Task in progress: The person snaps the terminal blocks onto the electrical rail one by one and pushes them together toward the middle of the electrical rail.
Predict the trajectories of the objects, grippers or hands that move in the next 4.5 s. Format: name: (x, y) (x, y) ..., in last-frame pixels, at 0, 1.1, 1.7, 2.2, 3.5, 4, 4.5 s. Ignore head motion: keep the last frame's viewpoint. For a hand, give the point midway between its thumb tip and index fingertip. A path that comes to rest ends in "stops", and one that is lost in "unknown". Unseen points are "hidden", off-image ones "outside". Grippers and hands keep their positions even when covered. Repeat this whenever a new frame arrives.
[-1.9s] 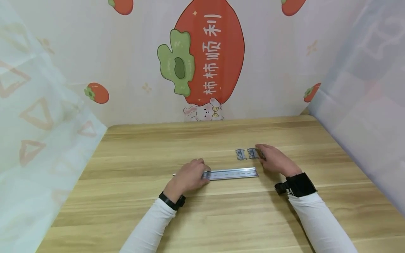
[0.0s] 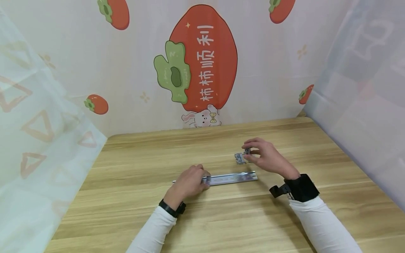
small gray terminal block: (247, 151) (237, 158) (229, 164) (221, 170) (214, 175) stops
right hand: (241, 154) (234, 161) (225, 167) (217, 174) (211, 178) stops

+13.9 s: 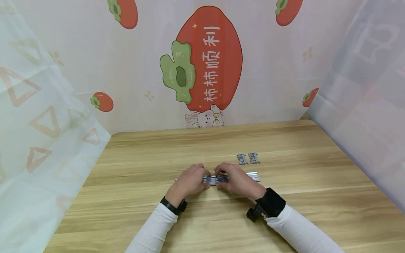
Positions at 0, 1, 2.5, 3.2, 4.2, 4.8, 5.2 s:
right hand: (213, 181) (213, 182) (214, 179) (220, 173) (234, 164) (242, 160) (246, 159)

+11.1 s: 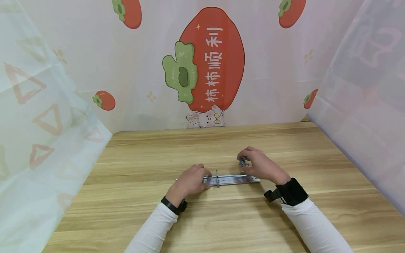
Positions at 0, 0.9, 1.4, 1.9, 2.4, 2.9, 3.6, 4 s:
small gray terminal block: (242, 162) (235, 165) (231, 167) (226, 169) (225, 171) (224, 171) (221, 175) (220, 175)
right hand: (237, 166) (230, 168) (227, 169) (222, 171) (221, 173) (220, 173) (219, 176) (218, 177)

